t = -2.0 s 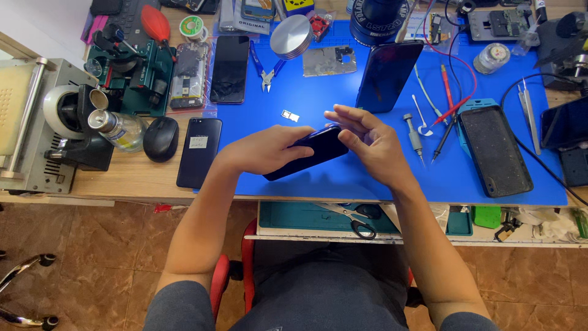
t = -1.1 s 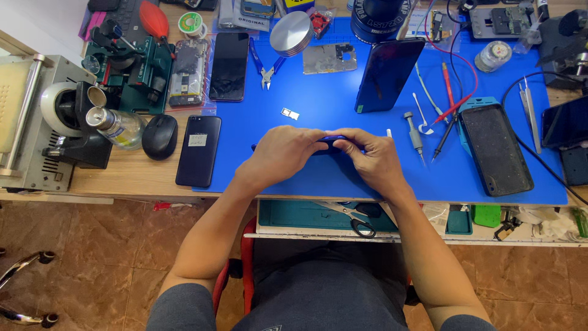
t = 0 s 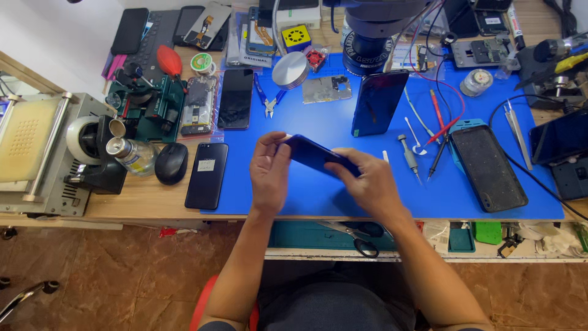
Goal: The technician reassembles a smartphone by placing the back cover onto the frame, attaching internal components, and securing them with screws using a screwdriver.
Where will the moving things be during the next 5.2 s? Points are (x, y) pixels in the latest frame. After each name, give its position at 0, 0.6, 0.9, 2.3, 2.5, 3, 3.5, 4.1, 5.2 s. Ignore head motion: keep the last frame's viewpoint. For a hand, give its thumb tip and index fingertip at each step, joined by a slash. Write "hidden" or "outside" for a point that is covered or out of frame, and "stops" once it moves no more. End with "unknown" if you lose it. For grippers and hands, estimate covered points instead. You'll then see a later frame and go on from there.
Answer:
blue smartphone: (320, 156) (324, 167) (332, 162) (329, 166) (330, 169) (333, 174) (333, 178) (321, 176) (327, 174)
left hand: (285, 146)/(283, 137) (315, 166)/(319, 159) (314, 163)/(318, 156) (312, 173)/(313, 168) (320, 177)/(318, 169) (334, 184)/(341, 175) (336, 184)/(343, 180) (312, 174)/(312, 158) (303, 183)/(309, 172)
right hand: (327, 165)/(328, 157) (333, 165)/(331, 161) (349, 162)/(348, 150) (353, 176)/(354, 169) (351, 177)/(350, 172) (345, 185)/(342, 175) (344, 188)/(342, 177) (349, 186)/(341, 181) (360, 181)/(351, 176)

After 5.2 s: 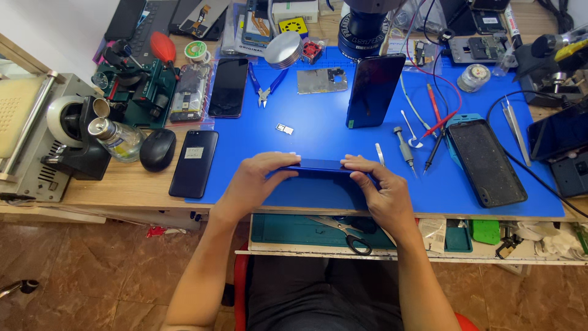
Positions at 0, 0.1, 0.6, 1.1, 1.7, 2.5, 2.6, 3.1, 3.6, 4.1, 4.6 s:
blue smartphone: (320, 166) (321, 167) (314, 167) (313, 170) (312, 177) stops
left hand: (293, 172)/(300, 161) (293, 172)/(302, 161) (286, 168)/(292, 159) (281, 132)/(283, 121) (283, 135)/(277, 128) (285, 136)/(278, 126) (286, 136)/(278, 126) (284, 136)/(281, 119) (284, 129)/(285, 118) (289, 123)/(290, 115) (290, 123)/(291, 115)
right hand: (353, 170)/(344, 166) (352, 172)/(343, 166) (338, 176)/(331, 168) (332, 181)/(328, 169) (328, 201)/(328, 178) (294, 137)/(296, 118) (290, 134)/(294, 120) (292, 125)/(295, 122) (294, 123)/(294, 118) (294, 114)/(293, 113) (294, 113)/(294, 114)

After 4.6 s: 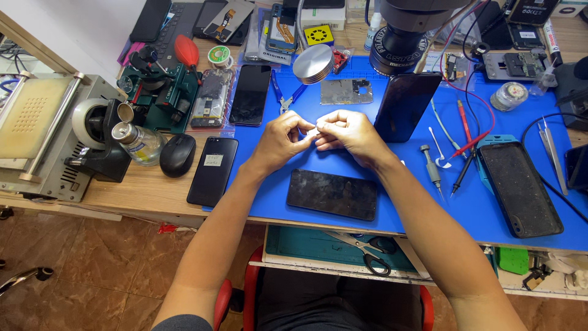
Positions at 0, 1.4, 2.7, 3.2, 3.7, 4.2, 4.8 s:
small white SIM tray: (311, 133) (312, 129) (313, 128) (307, 123) (308, 125) (308, 127) (304, 123)
left hand: (313, 136)/(314, 127) (312, 133)/(311, 124) (310, 133)/(311, 124) (303, 128)/(304, 120) (305, 130)/(307, 120) (308, 132)/(308, 123) (301, 129)/(301, 119)
right hand: (317, 126)/(317, 126) (318, 127)/(317, 129) (321, 126)/(317, 130) (321, 117)/(319, 113) (317, 120)/(317, 116) (316, 123)/(316, 115) (339, 205)/(339, 165)

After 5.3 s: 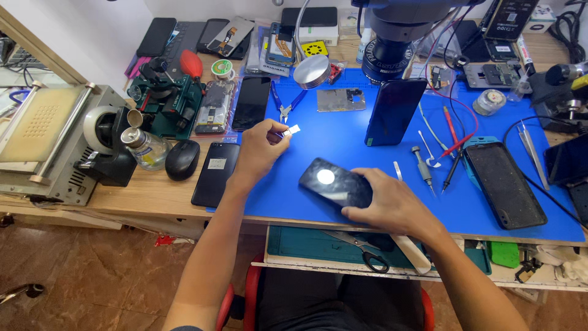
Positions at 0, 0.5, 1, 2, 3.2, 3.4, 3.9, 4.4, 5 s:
blue smartphone: (342, 188) (355, 156) (356, 156) (349, 159) (354, 160) (351, 160) (343, 158) (328, 166) (268, 161)
small white SIM tray: (291, 131) (318, 145) (318, 145) (319, 150) hidden hidden hidden hidden hidden
black phone case: (504, 185) (504, 185) (504, 185) (504, 185) (504, 185) (504, 185) (504, 185) (504, 185) (358, 184)
left hand: (290, 138)/(287, 130) (317, 153)/(313, 145) (318, 151)/(313, 146) (320, 154)/(317, 149) (325, 144)/(326, 127) (321, 148)/(321, 129) (312, 148)/(318, 127) (306, 157)/(331, 143) (239, 154)/(267, 136)
right hand: (344, 212)/(353, 171) (351, 177)/(364, 153) (350, 178)/(365, 152) (344, 189)/(367, 152) (347, 189)/(366, 153) (350, 194)/(367, 153) (352, 194)/(364, 155) (478, 192)/(531, 175) (368, 214)/(377, 170)

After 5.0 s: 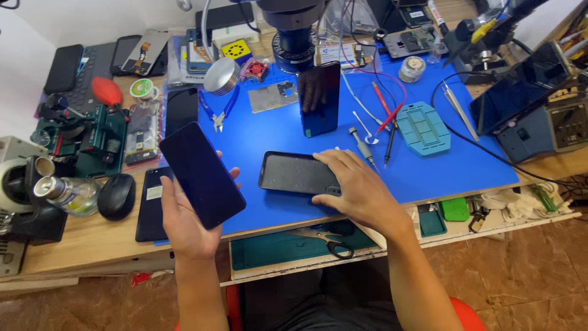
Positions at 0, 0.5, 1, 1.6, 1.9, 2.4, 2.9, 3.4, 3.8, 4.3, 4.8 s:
blue smartphone: (202, 176) (220, 161) (237, 158) (247, 163) stops
black phone case: (303, 175) (310, 176) (307, 244) (296, 221) (308, 169) (308, 169) (335, 182) (343, 191) (353, 183) (331, 201) (315, 197)
crumpled white tissue: hidden hidden hidden hidden hidden (523, 206) (448, 198) (350, 181) (318, 201) (357, 174) (300, 229)
left hand: (163, 177)/(192, 150) (218, 148)/(221, 140) (242, 145)/(238, 139) (253, 158)/(233, 139) (249, 162)/(234, 145) (306, 193)/(307, 141) (328, 212)/(320, 161) (323, 198)/(323, 172) (309, 203)/(316, 177) (302, 223)/(309, 194) (300, 189)/(309, 161)
right hand: (317, 203)/(316, 157) (334, 186)/(330, 173) (347, 242)/(345, 243) (350, 219)/(343, 207) (366, 203)/(367, 186) (531, 211)/(535, 191) (466, 195)/(462, 183) (355, 183)/(353, 172) (320, 202)/(324, 196) (359, 171)/(362, 165) (300, 222)/(300, 215)

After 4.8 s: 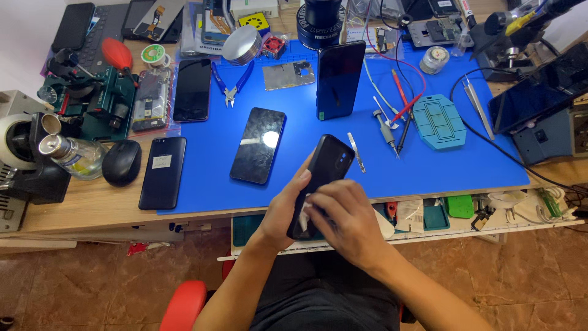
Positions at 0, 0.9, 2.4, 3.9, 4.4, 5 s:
black phone case: (321, 184) (308, 200) (281, 194) (245, 178) (276, 181) (271, 185)
crumpled white tissue: (305, 213) (311, 182) (290, 221) (323, 254) (312, 251) (314, 257)
left hand: (308, 173)/(319, 147) (299, 177)/(315, 146) (271, 213)/(294, 161) (271, 194)/(264, 166) (263, 204)/(306, 169) (254, 208)/(300, 172)
right hand: (305, 206)/(306, 199) (314, 183)/(313, 171) (295, 216)/(294, 210) (327, 251)/(326, 248) (317, 249)/(313, 244) (322, 256)/(318, 251)

